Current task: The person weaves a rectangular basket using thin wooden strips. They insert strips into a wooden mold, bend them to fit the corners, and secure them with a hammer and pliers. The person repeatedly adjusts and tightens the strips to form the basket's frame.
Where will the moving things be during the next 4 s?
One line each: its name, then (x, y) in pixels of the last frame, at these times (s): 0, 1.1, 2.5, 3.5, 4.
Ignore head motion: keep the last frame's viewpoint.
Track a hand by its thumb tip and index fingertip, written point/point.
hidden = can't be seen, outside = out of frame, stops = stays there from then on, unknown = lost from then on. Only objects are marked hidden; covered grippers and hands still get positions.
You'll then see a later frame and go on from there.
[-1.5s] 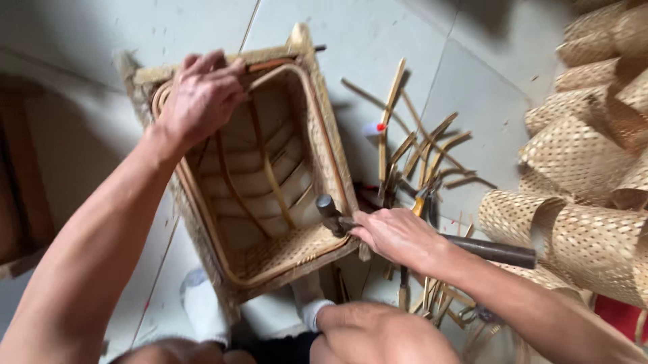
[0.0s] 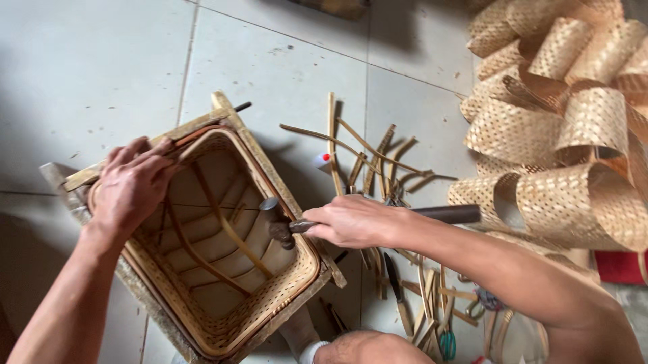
wooden mold with woven basket: (202, 235) (224, 244) (216, 239) (212, 244) (216, 249)
dark metal hammer: (359, 219) (319, 220) (263, 145) (368, 285) (360, 292)
left hand: (174, 170)/(170, 163) (181, 168)/(179, 165) (170, 170)/(171, 159) (171, 181)/(162, 177) (169, 182)/(162, 178)
right hand: (311, 232)/(320, 230) (312, 217)/(305, 193) (251, 140)/(255, 154) (363, 283)/(368, 273) (181, 282)/(186, 272)

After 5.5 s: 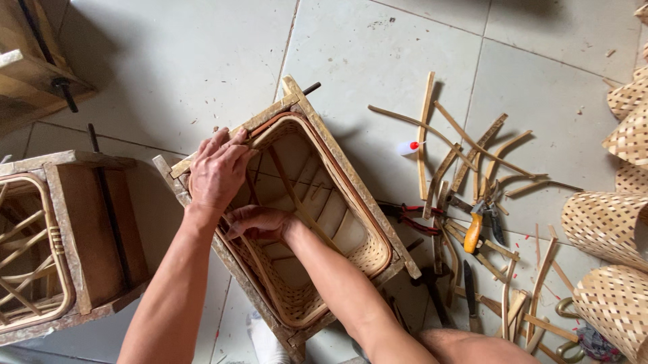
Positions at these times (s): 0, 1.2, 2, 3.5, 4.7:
wooden mold with woven basket: (289, 217) (289, 212) (274, 206) (273, 209) (276, 214)
thin curved wooden strip: (417, 122) (417, 122) (417, 122) (334, 169) (323, 195)
left hand: (253, 152)/(246, 149) (250, 145)/(245, 127) (236, 141)/(228, 126) (241, 142)/(238, 128) (239, 149)/(249, 121)
right hand: (231, 233)/(233, 226) (340, 167)/(322, 161) (416, 51)/(414, 46) (307, 122)/(304, 97) (270, 153)/(263, 139)

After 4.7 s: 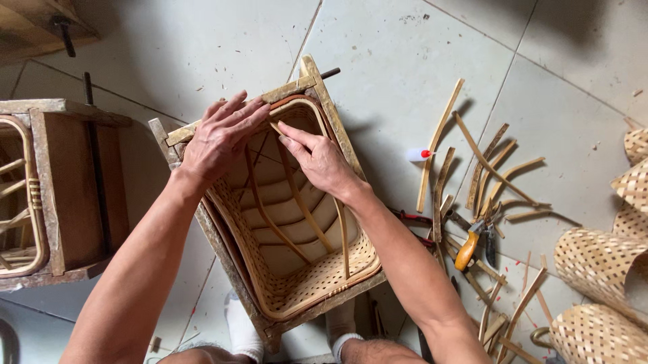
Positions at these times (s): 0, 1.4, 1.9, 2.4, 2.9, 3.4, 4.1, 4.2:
wooden mold with woven basket: (281, 204) (269, 181) (288, 189) (300, 197) (306, 189) (305, 194) (288, 214) (281, 213)
dark metal hammer: hidden hidden (442, 303) (386, 262) (261, 255) (260, 251) (277, 170) (259, 165)
thin curved wooden strip: (332, 192) (293, 146) stops
left hand: (253, 131)/(269, 103) (206, 181)/(173, 187) (208, 201)/(178, 203) (216, 198)/(186, 208) (219, 188)/(185, 196) (216, 190)/(183, 197) (215, 173)/(189, 167) (211, 172)/(185, 165)
right hand: (286, 140)/(280, 124) (420, 249)/(421, 230) (434, 301)/(442, 296) (394, 204)/(361, 224) (260, 206)/(233, 223) (259, 196)/(233, 217) (269, 140)/(266, 145) (243, 125)/(251, 129)

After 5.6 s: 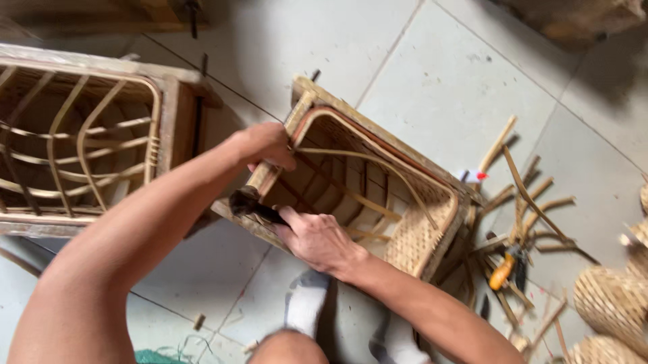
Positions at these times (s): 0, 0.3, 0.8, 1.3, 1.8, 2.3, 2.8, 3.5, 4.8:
wooden mold with woven basket: (349, 192) (361, 196) (342, 202) (338, 203) (331, 203) (330, 213) (335, 209) (342, 215) (327, 211)
dark metal hammer: (304, 231) (361, 282) (514, 293) (488, 309) (471, 321) (463, 335) (474, 337) (494, 341) (494, 341)
red and black pliers: (459, 233) (459, 233) (459, 233) (459, 233) (459, 233) (459, 233) (459, 233) (525, 280) (457, 225)
left hand: (288, 170)/(277, 162) (288, 172)/(267, 154) (269, 199)/(251, 185) (337, 295)/(348, 256) (327, 290)/(341, 262) (345, 303)/(356, 271) (424, 190)/(419, 158) (425, 177)/(425, 164) (425, 171)/(434, 161)
right hand: (277, 232)/(283, 222) (335, 272)/(329, 259) (484, 266)/(478, 265) (464, 283)/(454, 283) (447, 306)/(445, 292) (452, 324)/(459, 319) (454, 294)/(466, 287) (503, 291)/(491, 292) (442, 232)/(432, 224)

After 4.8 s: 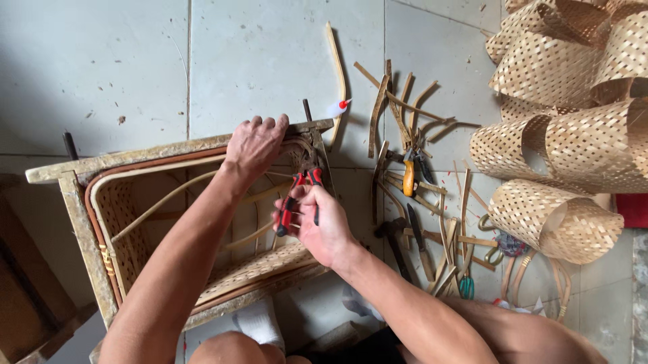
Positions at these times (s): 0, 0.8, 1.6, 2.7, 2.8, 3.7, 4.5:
wooden mold with woven basket: (202, 235) (199, 227) (202, 232) (205, 232) (205, 230) (205, 219) (202, 235)
dark metal hammer: (399, 253) (399, 253) hidden (408, 258) (413, 253) (354, 179) (375, 225)
red and black pliers: (302, 190) (316, 163) (346, 190) (361, 204) stops
left hand: (276, 137)/(278, 123) (274, 130)/(268, 91) (244, 151)/(240, 143) (243, 157)/(238, 144) (245, 157)/(239, 144) (245, 149)/(241, 146) (281, 152)/(252, 133)
right hand: (305, 196)/(295, 193) (300, 175)/(296, 190) (350, 192)/(357, 183) (398, 265)/(404, 259) (400, 255)/(402, 256) (333, 169)/(328, 150) (360, 223)/(357, 205)

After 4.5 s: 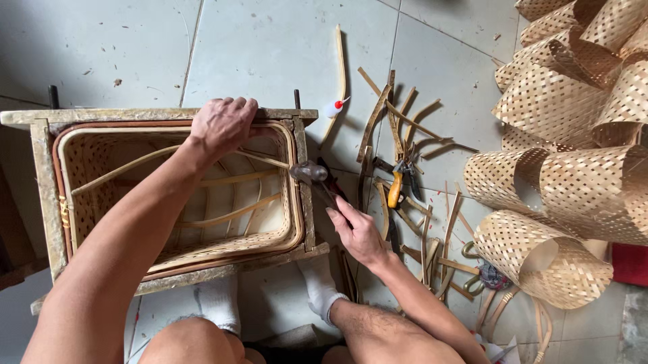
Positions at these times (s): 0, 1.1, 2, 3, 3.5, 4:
wooden mold with woven basket: (177, 200) (174, 185) (178, 184) (175, 191) (176, 193) (155, 198)
dark metal hammer: (342, 210) (349, 251) (344, 258) (359, 231) (370, 265) (356, 264)
left hand: (271, 133)/(246, 109) (256, 258)/(246, 236) (259, 256)/(247, 240) (257, 258)/(252, 232) (263, 123)/(228, 99) (232, 130)/(206, 84)
right hand: (336, 214)/(336, 196) (339, 257)/(339, 236) (336, 260)/(334, 237) (353, 238)/(357, 223) (366, 271)/(374, 260) (343, 187)/(340, 176)

